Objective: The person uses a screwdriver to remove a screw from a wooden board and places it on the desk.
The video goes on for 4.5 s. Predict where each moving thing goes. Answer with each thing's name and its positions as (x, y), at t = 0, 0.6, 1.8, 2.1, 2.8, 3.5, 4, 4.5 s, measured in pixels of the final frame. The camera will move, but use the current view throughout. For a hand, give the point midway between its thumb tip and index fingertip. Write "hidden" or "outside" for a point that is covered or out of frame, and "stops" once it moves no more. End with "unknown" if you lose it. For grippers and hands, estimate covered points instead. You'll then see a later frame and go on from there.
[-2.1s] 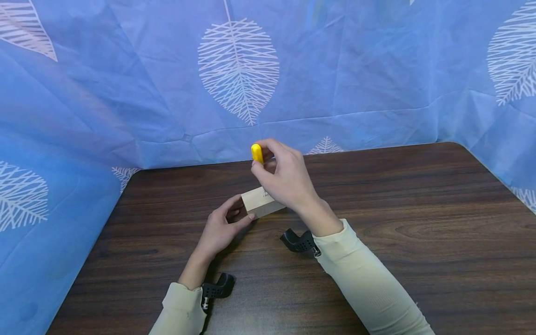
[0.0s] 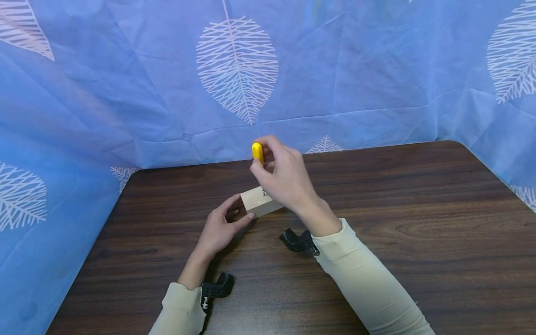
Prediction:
right hand: (261, 156) (257, 154) (254, 153) (249, 156) (252, 153) (260, 157) (253, 157) (254, 157)

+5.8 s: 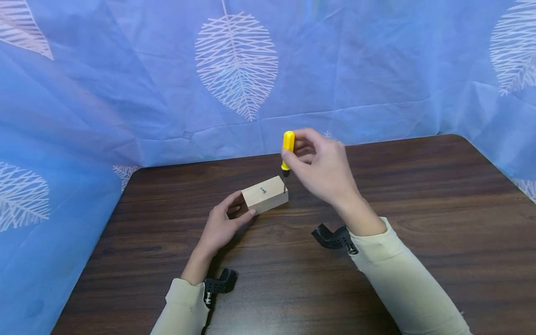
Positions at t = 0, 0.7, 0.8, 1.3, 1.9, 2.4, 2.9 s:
yellow-handled screwdriver: (286, 160) (378, 220) (377, 221) (356, 226) stops
small metal screw: (263, 190) (263, 190) (263, 190) (263, 190) (262, 190) (272, 182) hidden
right hand: (290, 148) (377, 199) (376, 202) (338, 198) (265, 191) (276, 183) (330, 216)

